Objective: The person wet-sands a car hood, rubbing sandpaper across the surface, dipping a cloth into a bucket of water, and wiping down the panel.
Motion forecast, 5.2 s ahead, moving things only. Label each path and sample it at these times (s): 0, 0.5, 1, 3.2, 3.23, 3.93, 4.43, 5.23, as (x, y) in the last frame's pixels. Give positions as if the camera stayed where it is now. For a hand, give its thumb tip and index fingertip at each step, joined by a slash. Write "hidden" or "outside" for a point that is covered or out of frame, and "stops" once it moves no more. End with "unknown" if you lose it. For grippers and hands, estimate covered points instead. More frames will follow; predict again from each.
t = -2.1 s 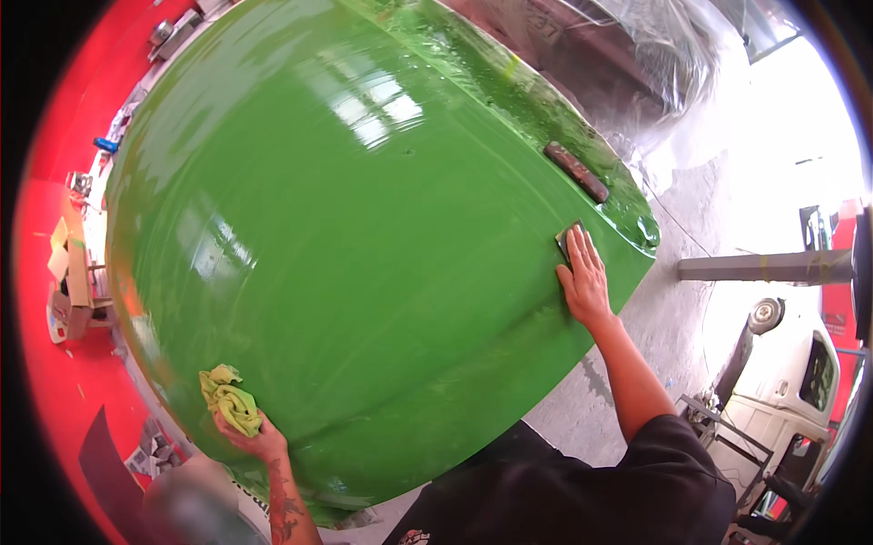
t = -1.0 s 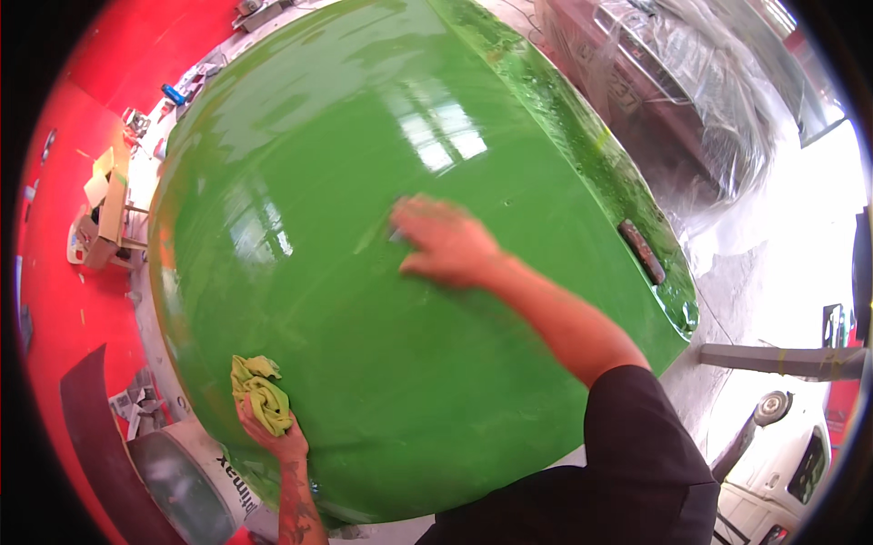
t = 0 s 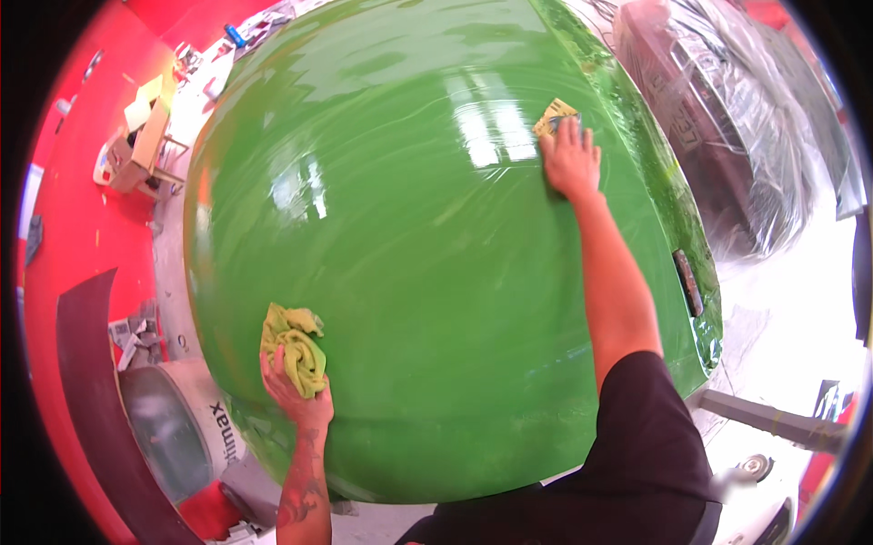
yellow-green cloth: (295, 347) (299, 332) (358, 357) (235, 251) (235, 250) (226, 253) (226, 278) (210, 367)
yellow-backed sandpaper sheet: (558, 125) (440, 349) (526, 343) (446, 364) (417, 357) (345, 350) (309, 348) (227, 285)
left hand: (316, 372)/(279, 349) (327, 361)/(283, 338) (378, 392)/(345, 353) (242, 253)/(227, 234) (241, 252)/(226, 233) (233, 259)/(220, 241) (229, 292)/(217, 272) (214, 366)/(209, 364)
right hand: (535, 142)/(560, 122) (454, 387)/(448, 353) (529, 374)/(545, 344) (397, 342)/(438, 332) (378, 340)/(413, 329) (307, 353)/(329, 327) (290, 363)/(294, 329) (227, 321)/(215, 289)

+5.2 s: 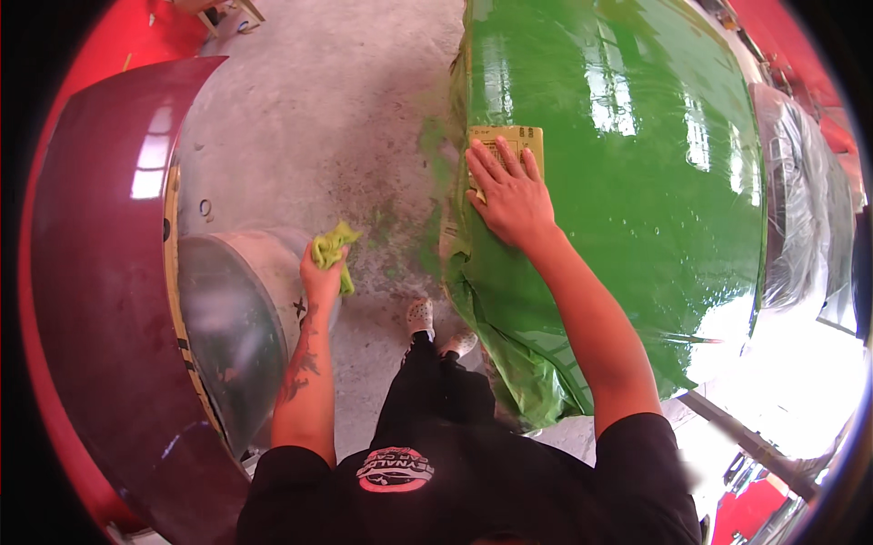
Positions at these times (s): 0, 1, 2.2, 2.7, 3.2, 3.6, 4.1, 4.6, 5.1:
yellow-green cloth: (333, 251) (455, 101) (527, 251) (525, 248) (522, 252) (510, 249) (510, 251) (504, 249) (510, 243)
yellow-backed sandpaper sheet: (506, 157) (566, 76) (670, 122) (676, 125) (679, 125) (563, 91) (548, 140) (563, 156) (587, 160)
left hand: (343, 250)/(330, 246) (466, 113)/(450, 97) (524, 253)/(532, 253) (523, 251)/(532, 249) (516, 254)/(524, 252) (504, 251)/(513, 248) (504, 251)/(515, 248) (499, 254)/(510, 243) (500, 248)/(515, 240)
right hand: (471, 198)/(472, 152) (526, 85)/(549, 57) (648, 104)/(664, 99) (644, 111)/(651, 102) (659, 119)/(667, 109) (536, 106)/(543, 79) (510, 167)/(522, 128) (519, 180)/(540, 140) (545, 174)/(572, 142)

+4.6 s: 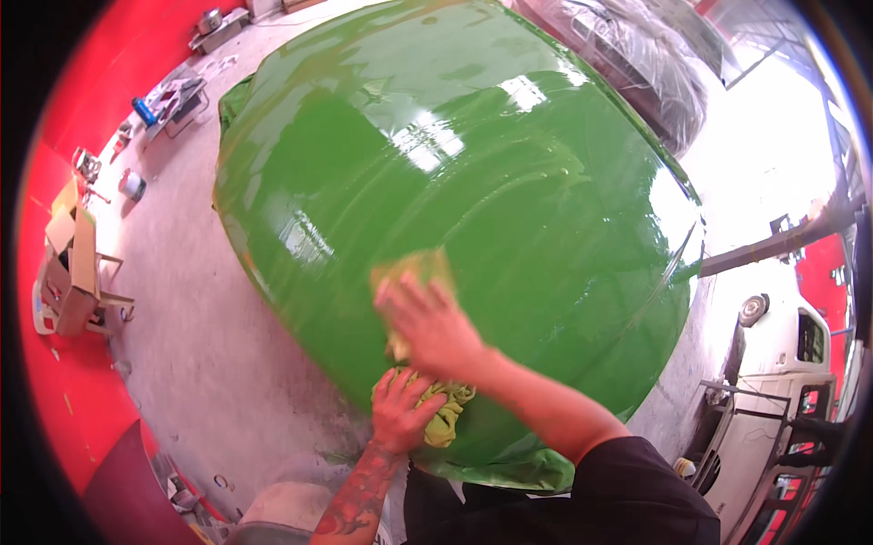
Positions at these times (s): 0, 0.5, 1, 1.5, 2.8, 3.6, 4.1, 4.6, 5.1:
yellow-green cloth: (436, 405) (436, 398) (440, 398) (440, 400) (434, 407) (434, 404) (423, 401) (413, 399) (402, 396)
yellow-backed sandpaper sheet: (413, 290) (437, 267) (435, 171) (487, 140) (384, 192) (568, 153) (570, 203) (564, 257) (525, 320)
left hand: (437, 410)/(437, 399) (434, 406)/(438, 394) (427, 400)/(437, 390) (431, 404)/(440, 395) (426, 412)/(429, 403) (424, 406)/(434, 398) (418, 405)/(420, 394) (419, 407)/(409, 389) (408, 402)/(398, 383)
right hand: (400, 345)/(384, 299) (415, 314)/(411, 267) (402, 199)/(411, 158) (460, 161)/(465, 136) (366, 216)/(365, 182) (547, 157)/(556, 140) (544, 223)/(553, 194) (535, 275)/(552, 237) (494, 359)/(507, 312)

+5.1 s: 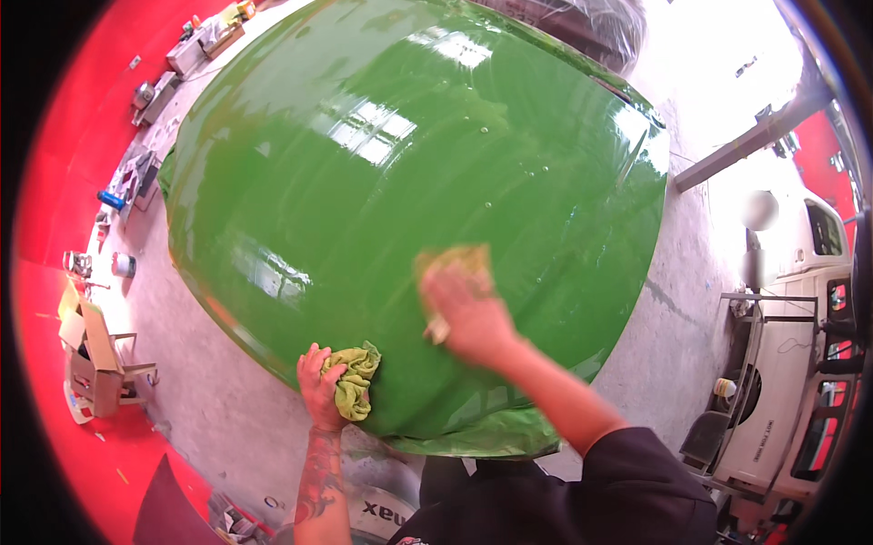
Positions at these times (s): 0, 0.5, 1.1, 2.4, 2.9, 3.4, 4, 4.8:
yellow-green cloth: (352, 379) (356, 372) (356, 367) (326, 467) (324, 462) (326, 456) (320, 447) (325, 459)
yellow-backed sandpaper sheet: (454, 281) (422, 345) (411, 371) (328, 332) (267, 247) (254, 279) (256, 246) (232, 250)
left hand: (362, 383)/(342, 367) (365, 377)/(345, 360) (365, 370)/(342, 356) (318, 470)/(316, 461) (312, 468)/(312, 461) (302, 469)/(310, 449) (298, 461)/(306, 438) (302, 468)/(311, 444)
right hand: (433, 326)/(432, 277) (424, 374)/(405, 335) (403, 419)/(386, 386) (353, 368)/(319, 349) (275, 277)/(257, 246) (266, 310)/(244, 289) (263, 281)/(245, 251) (232, 287)/(216, 255)

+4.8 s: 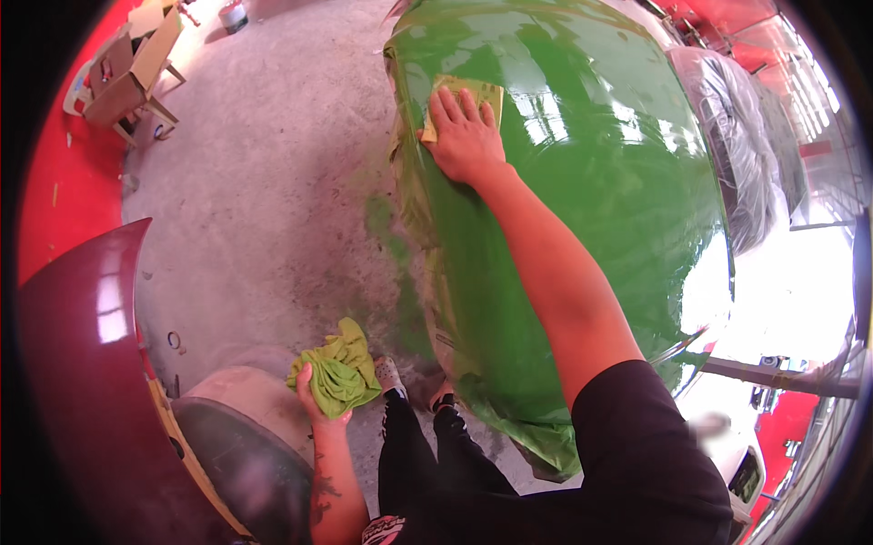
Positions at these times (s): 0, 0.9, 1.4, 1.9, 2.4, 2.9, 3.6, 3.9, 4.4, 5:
yellow-green cloth: (338, 372) (328, 377) (333, 380) (340, 395) (335, 394) (341, 406) (333, 392) (326, 402) (343, 388) (321, 402)
yellow-backed sandpaper sheet: (464, 109) (562, 128) (526, 161) (468, 215) (574, 361) (545, 363) (518, 319) (647, 264) (551, 232) (575, 165)
left hand: (303, 365)/(331, 345) (290, 371)/(318, 350) (299, 370)/(325, 353) (307, 387)/(331, 369) (303, 383)/(326, 367) (303, 397)/(329, 378) (290, 384)/(317, 363) (286, 390)/(316, 372) (309, 374)/(338, 362) (288, 391)/(313, 376)
right hand: (423, 135)/(437, 94) (527, 135)/(546, 110) (491, 190)/(503, 149) (458, 261)/(442, 220) (540, 397)/(540, 358) (534, 399)/(512, 372) (495, 341)/(515, 305) (618, 261)/(642, 243) (511, 254)/(535, 212) (540, 171)/(555, 144)

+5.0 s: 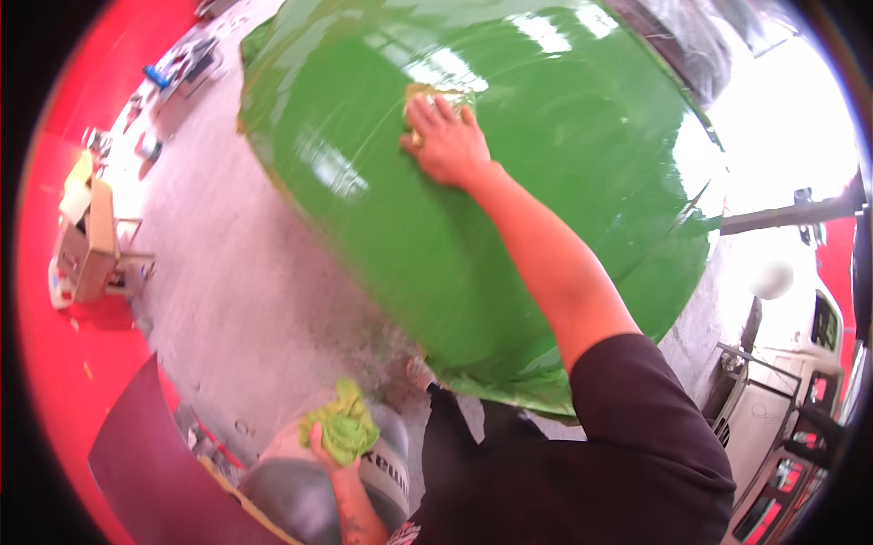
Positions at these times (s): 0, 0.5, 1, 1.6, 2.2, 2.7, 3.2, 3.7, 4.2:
yellow-green cloth: (342, 425) (325, 344) (418, 236) (406, 240) (392, 233) (405, 240) (404, 254) (580, 180) (472, 268)
yellow-backed sandpaper sheet: (438, 110) (495, 257) (496, 288) (528, 275) (470, 266) (509, 247) (512, 242) (531, 222) (640, 134)
left hand: (311, 427)/(329, 407) (291, 342)/(316, 315) (434, 260)/(409, 192) (431, 265)/(401, 195) (404, 234)/(383, 203) (418, 242)/(403, 210) (414, 258)/(402, 230) (581, 188)/(584, 163) (483, 267)/(460, 248)
right hand: (406, 139)/(410, 104) (468, 305)/(476, 255) (473, 336)/(473, 293) (509, 312)/(522, 268) (440, 310)/(450, 262) (478, 285)/(487, 239) (482, 286)/(488, 239) (515, 234)/(500, 215) (620, 139)/(632, 120)

